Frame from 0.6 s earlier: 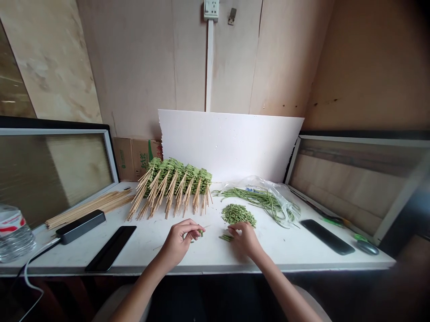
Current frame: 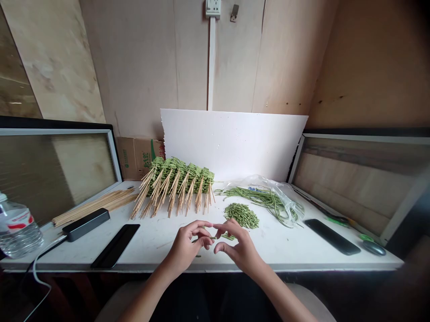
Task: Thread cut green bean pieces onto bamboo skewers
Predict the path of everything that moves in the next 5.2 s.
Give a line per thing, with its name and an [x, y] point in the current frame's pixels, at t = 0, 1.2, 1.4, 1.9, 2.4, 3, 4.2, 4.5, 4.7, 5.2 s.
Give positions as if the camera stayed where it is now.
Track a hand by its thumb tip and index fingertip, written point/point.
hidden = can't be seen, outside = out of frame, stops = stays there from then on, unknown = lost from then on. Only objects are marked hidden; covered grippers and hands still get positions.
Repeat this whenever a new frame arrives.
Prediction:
cut green bean piece: hidden hidden hidden hidden [233, 231] [213, 238] [215, 246] [212, 240] hidden hidden
left hand: [212, 235]/[212, 227] [211, 241]/[217, 249] [213, 241]/[217, 249] [200, 224]/[201, 231] [203, 227]/[210, 226] [212, 241]/[215, 227] [216, 246]/[220, 257] [214, 249]/[213, 260] [202, 231]/[204, 236] [206, 230]/[211, 231]
right hand: [213, 247]/[213, 228] [217, 237]/[215, 244] [220, 235]/[217, 241] [239, 214]/[239, 216] [233, 223]/[234, 233] [215, 240]/[213, 236] [220, 242]/[218, 246] [226, 237]/[225, 244] [243, 214]/[240, 217] [230, 227]/[232, 233]

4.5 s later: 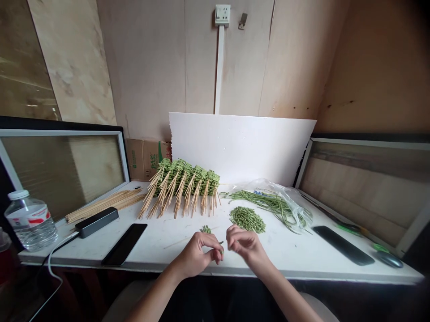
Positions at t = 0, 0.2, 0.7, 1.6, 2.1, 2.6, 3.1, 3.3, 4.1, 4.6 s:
cut green bean piece: hidden hidden [239, 237] [221, 239] [226, 248] [230, 263] hidden hidden hidden hidden
cut green bean piece: hidden hidden hidden hidden hidden hidden hidden [240, 236] [229, 250] [229, 246]
left hand: [222, 252]/[222, 263] [210, 233]/[211, 238] [214, 233]/[218, 234] [216, 238]/[221, 240] [221, 244]/[227, 258] [227, 262]/[234, 278] [219, 248]/[220, 254] [220, 247]/[221, 252] [219, 248]/[222, 248] [216, 245]/[220, 242]
right hand: [235, 241]/[233, 247] [250, 218]/[248, 221] [237, 232]/[238, 237] [224, 241]/[223, 239] [226, 246]/[225, 250] [232, 259]/[231, 261] [240, 231]/[242, 238] [240, 229]/[242, 240] [237, 228]/[238, 235] [232, 245]/[233, 251]

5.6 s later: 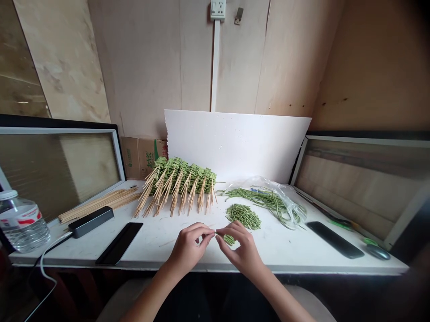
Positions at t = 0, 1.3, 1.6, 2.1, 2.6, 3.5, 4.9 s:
bamboo skewer with green bean pieces: [187, 235] [187, 235] [187, 235] [187, 235] [187, 235] [207, 218] [218, 218]
cut green bean piece: [216, 233] [213, 241] [217, 242] hidden hidden hidden hidden
cut green bean piece: hidden hidden hidden [234, 235] [216, 242] [239, 217] [239, 213]
left hand: [213, 235]/[217, 234] [213, 236]/[214, 246] [218, 237]/[213, 251] [207, 229]/[207, 224] [211, 242]/[217, 230] [193, 224]/[193, 228] [201, 226]/[201, 228]
right hand: [218, 238]/[216, 233] [218, 242]/[212, 240] [223, 236]/[219, 240] [234, 229]/[233, 233] [217, 243]/[215, 240] [241, 215]/[239, 212] [249, 211]/[245, 209]

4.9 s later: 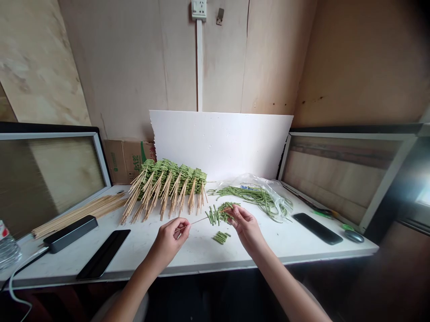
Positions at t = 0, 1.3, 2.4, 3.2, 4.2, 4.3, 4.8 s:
left hand: [189, 227]/[189, 229] [189, 226]/[190, 229] [192, 231]/[196, 234] [191, 228]/[195, 230] [188, 227]/[191, 228] stops
right hand: [235, 208]/[232, 206] [234, 209]/[232, 207] [233, 211]/[230, 208] [227, 214]/[224, 211] [235, 210]/[232, 210] stops

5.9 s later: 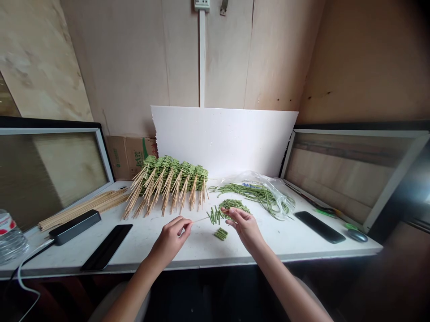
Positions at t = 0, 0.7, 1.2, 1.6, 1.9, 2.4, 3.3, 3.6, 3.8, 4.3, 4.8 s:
cut green bean piece: hidden hidden [224, 232] [230, 214] [226, 213] [226, 212] [225, 212] [225, 212] [225, 214] [223, 215] hidden
right hand: [231, 210]/[227, 210] [224, 215]/[222, 215] [221, 231]/[226, 236] [231, 210]/[228, 213] [234, 207]/[229, 209] [233, 207]/[228, 210] [233, 208]/[229, 210] [232, 209]/[228, 210] [232, 210]/[228, 211] [226, 214]/[224, 215] [223, 230]/[226, 232]

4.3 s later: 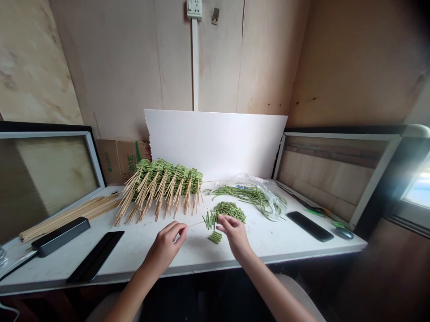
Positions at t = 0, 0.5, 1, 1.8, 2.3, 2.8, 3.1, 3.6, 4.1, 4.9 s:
cut green bean piece: hidden [219, 234] [221, 221] [221, 214] [220, 215] [221, 215] [220, 215] [219, 216] hidden hidden
left hand: [185, 230]/[189, 232] [180, 226]/[182, 228] [180, 225]/[181, 227] [183, 227]/[185, 230] [184, 228]/[185, 232] [183, 229]/[186, 233] [183, 228]/[186, 231] [184, 229]/[188, 232] [180, 225]/[182, 228] [182, 226]/[184, 229]
right hand: [220, 217]/[217, 218] [218, 233]/[220, 235] [220, 223]/[220, 220] [229, 209]/[225, 209] [227, 211]/[223, 210] [225, 213]/[222, 212] [227, 211]/[224, 211] [224, 214]/[222, 215] [219, 219]/[218, 218] [225, 212]/[222, 215]

